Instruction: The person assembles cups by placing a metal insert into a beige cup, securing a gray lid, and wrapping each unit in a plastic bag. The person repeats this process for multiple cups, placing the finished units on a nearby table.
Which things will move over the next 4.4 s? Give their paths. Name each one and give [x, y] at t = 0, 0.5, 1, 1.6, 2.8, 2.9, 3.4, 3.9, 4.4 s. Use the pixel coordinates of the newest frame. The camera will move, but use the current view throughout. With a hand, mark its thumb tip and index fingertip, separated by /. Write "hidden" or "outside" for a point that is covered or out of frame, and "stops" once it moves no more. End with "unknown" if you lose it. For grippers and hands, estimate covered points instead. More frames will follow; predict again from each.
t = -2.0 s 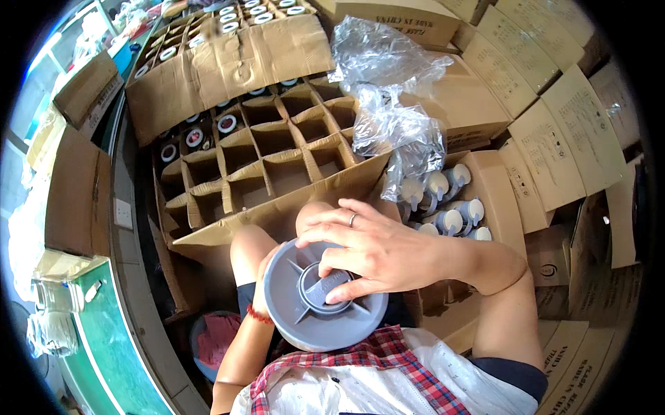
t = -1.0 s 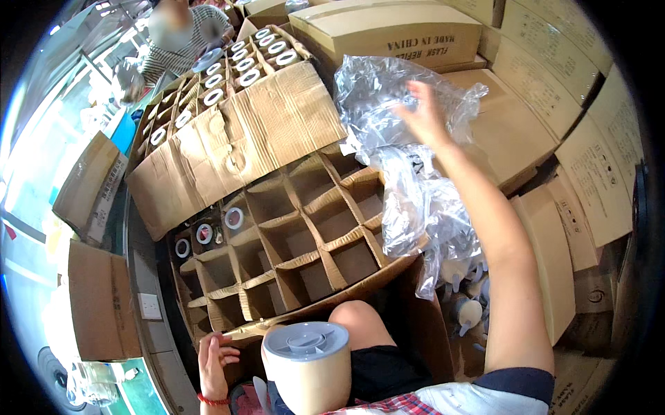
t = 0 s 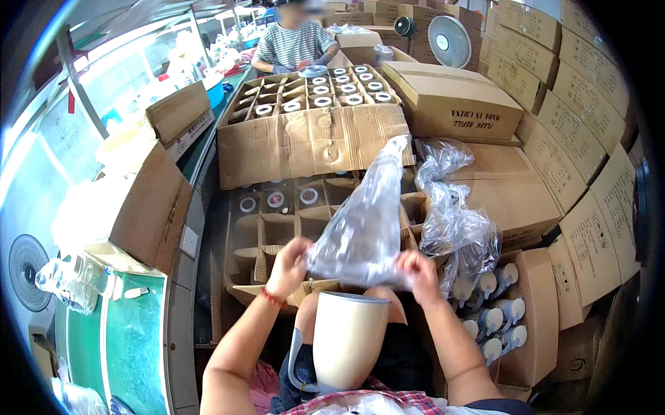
beige cup with handle: [348, 340] [348, 340] [348, 340] [339, 344] [66, 340] [71, 337] stops
clear plastic bag: [366, 223] [349, 251] [352, 261] [337, 330] [56, 336] [63, 332] stops
beige cup with handle: hidden hidden hidden hidden hidden hidden [387, 262] [303, 356] [339, 357]
gray round lid: hidden hidden hidden hidden hidden hidden hidden [288, 311] [333, 318]
left hand: [309, 258]/[312, 250] [290, 315]/[295, 315] [295, 328]/[301, 331] outside [61, 338]/[55, 339] [62, 327]/[58, 330] [144, 282]/[139, 269] [277, 307]/[272, 316] [293, 292]/[320, 287]
right hand: [401, 270]/[409, 274] [388, 317]/[386, 312] [402, 317]/[400, 321] [389, 404]/[384, 405] [470, 343]/[470, 335] [492, 345]/[492, 335] [439, 316]/[443, 300] [370, 379]/[356, 367] [344, 304]/[329, 294]

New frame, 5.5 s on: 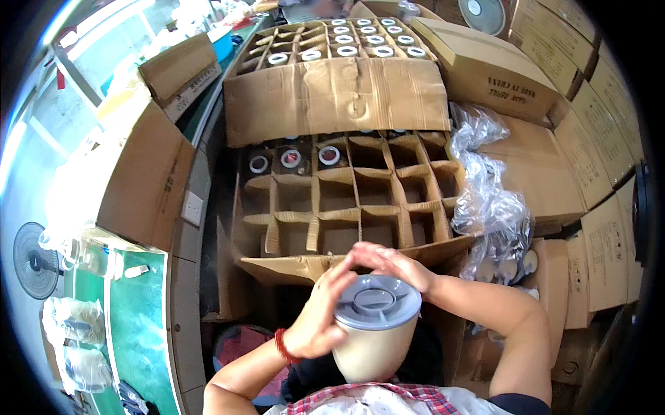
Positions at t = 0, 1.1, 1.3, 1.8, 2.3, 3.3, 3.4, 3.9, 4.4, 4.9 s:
beige cup with handle: [374, 340] [372, 332] [379, 330] [373, 332] [368, 327] stops
gray round lid: [376, 300] [373, 293] [374, 288] [372, 289] [331, 236] [357, 215] [354, 213] [253, 223] [269, 223] [277, 244]
shiny silver insert: [329, 157] [329, 157] [329, 157] [329, 157] [329, 157] [323, 152] [314, 149] [323, 187] [344, 231] [361, 264]
left hand: [351, 339]/[355, 274] [359, 322]/[349, 270] [421, 361]/[409, 286] [347, 310]/[346, 265] [300, 221]/[304, 216] [337, 198]/[336, 202] [335, 197]/[334, 199] [284, 205]/[307, 193] [300, 210]/[341, 201] [311, 241]/[329, 226]
right hand: [381, 249]/[355, 246] [382, 246]/[348, 251] [346, 240]/[323, 260] [386, 239]/[357, 241] [343, 181]/[341, 176] [336, 147]/[336, 137] [332, 146]/[333, 134] [363, 213]/[356, 205] [368, 173]/[373, 155] [365, 237]/[352, 224]

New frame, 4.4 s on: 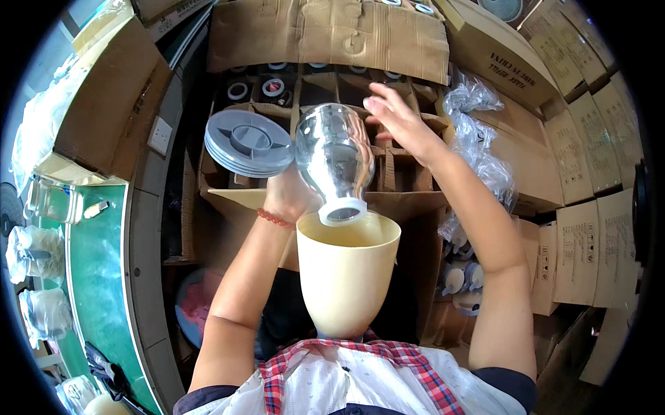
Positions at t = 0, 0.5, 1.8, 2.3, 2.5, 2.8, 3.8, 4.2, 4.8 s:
beige cup with handle: [346, 275] [346, 275] [346, 275] [346, 275] [346, 275] [345, 289] [349, 292] [337, 290] [345, 291]
gray round lid: [249, 142] [254, 169] [308, 141] [344, 199] [350, 220] [350, 231] [353, 236] [344, 234] [357, 235]
shiny silver insert: [335, 158] [348, 198] [346, 238] [346, 238] hidden hidden hidden hidden hidden
left hand: [288, 130]/[334, 127] [294, 167]/[313, 155] [300, 182]/[285, 159] [301, 209]/[315, 194] [295, 219]/[322, 214] [303, 234]/[325, 239] [324, 250]/[336, 250] [299, 239]/[320, 244] [307, 225]/[325, 236]
right hand: [370, 101]/[372, 88] [360, 166]/[342, 154] [340, 180]/[350, 124] [402, 199]/[364, 188] [404, 230]/[377, 222] [405, 241]/[383, 238] [394, 251]/[379, 253] [381, 244]/[360, 247] [409, 216]/[390, 212]

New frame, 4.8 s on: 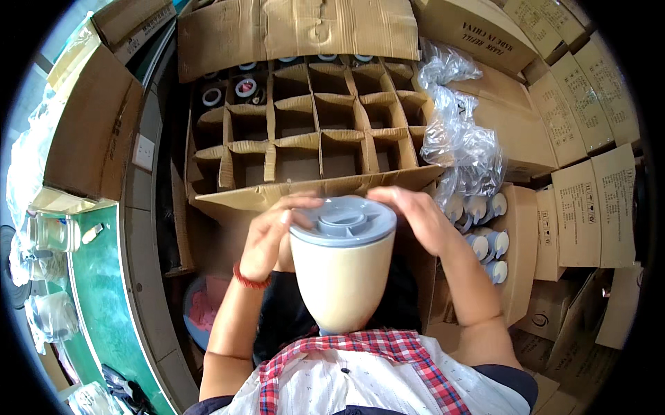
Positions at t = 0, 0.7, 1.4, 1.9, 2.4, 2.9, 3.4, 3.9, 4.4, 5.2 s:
beige cup with handle: [342, 278] [360, 279] [361, 277] [352, 276] [349, 276] [339, 278] [335, 271] [343, 275] [355, 329] [387, 317]
gray round lid: [343, 220] [361, 215] [364, 215] [358, 220] [351, 220] [340, 226] [333, 225] [343, 227] [362, 308] [423, 308]
left hand: [289, 217]/[311, 226] [374, 249]/[380, 232] [376, 247]/[377, 232] [336, 237]/[345, 229] [302, 228]/[321, 232] [289, 230]/[309, 238] [300, 235]/[315, 241] [314, 247]/[329, 243] [350, 225]/[365, 222] [369, 357]/[377, 351]
right hand: [393, 195]/[376, 193] [345, 169]/[313, 197] [342, 173]/[315, 195] [364, 173]/[335, 197] [383, 184]/[351, 196] [385, 202]/[358, 208] [367, 201]/[339, 200] [351, 219]/[331, 219] [379, 342]/[393, 300] [426, 300]/[430, 322]

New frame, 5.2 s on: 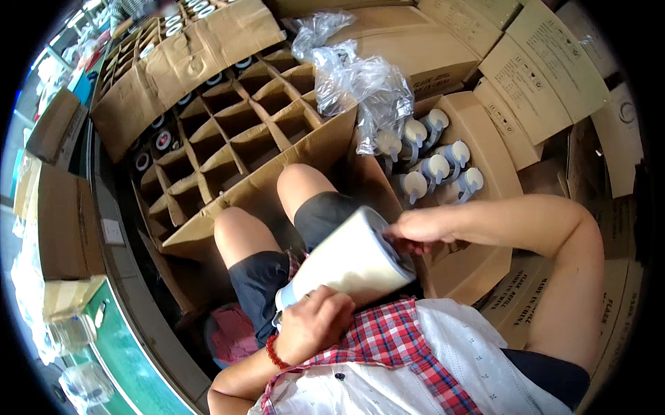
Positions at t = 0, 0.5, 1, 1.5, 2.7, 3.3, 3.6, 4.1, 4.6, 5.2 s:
beige cup with handle: [343, 265] [346, 273] [289, 238] [283, 234] [283, 248] [166, 316] outside outside [105, 411] [105, 411]
gray round lid: [389, 244] [405, 258] [263, 196] [258, 192] [257, 195] hidden hidden hidden hidden hidden
clear plastic bag: [341, 81] [341, 81] [341, 81] [282, 107] [279, 234] [175, 339] outside outside [101, 413] [101, 413]
beige cup with handle: hidden hidden hidden hidden hidden hidden hidden [383, 114] [300, 237] [280, 260]
gray round lid: hidden hidden hidden hidden hidden hidden hidden hidden [287, 186] [257, 218]
left hand: [347, 310]/[346, 300] [358, 323]/[370, 305] [242, 255]/[249, 259] [241, 134]/[232, 121] [277, 348]/[278, 329] [194, 380]/[184, 363] outside [106, 410]/outside [229, 231]/[238, 217] [205, 217]/[242, 191]
right hand: [382, 234]/[400, 253] [397, 253]/[409, 267] [370, 89]/[373, 95] [293, 139]/[291, 145] [394, 239]/[388, 232] [412, 182]/[415, 177] [422, 173]/[422, 169] [456, 119]/[444, 67] [344, 272]/[346, 264] [242, 172]/[244, 211]

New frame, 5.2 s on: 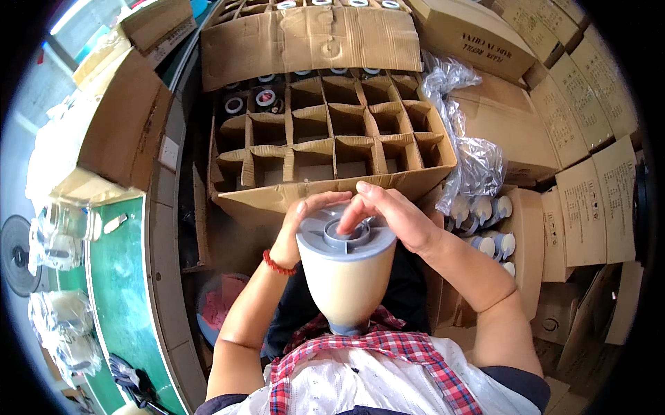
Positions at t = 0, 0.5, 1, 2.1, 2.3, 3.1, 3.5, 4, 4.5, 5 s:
beige cup with handle: [347, 275] [358, 260] [363, 258] [350, 255] [350, 248] stops
gray round lid: [346, 229] [361, 218] [365, 209] [336, 202] [346, 206] [343, 189] [345, 184] [274, 137] [239, 142] [255, 116]
left hand: [300, 204]/[338, 195] [392, 292]/[402, 210] [362, 244]/[366, 188] [389, 253]/[392, 176] [302, 192]/[312, 170] [327, 232]/[328, 150] [310, 177]/[330, 174] [263, 148]/[269, 147] [210, 157]/[222, 148] [238, 123]/[252, 117]
right hand: [366, 187]/[342, 219] [315, 166]/[297, 176] [350, 162]/[323, 172] [310, 151]/[292, 167] [371, 149]/[344, 158] [332, 139]/[310, 161] [332, 130]/[312, 154] [316, 144]/[291, 112] [285, 104]/[281, 85] [279, 115]/[278, 107]

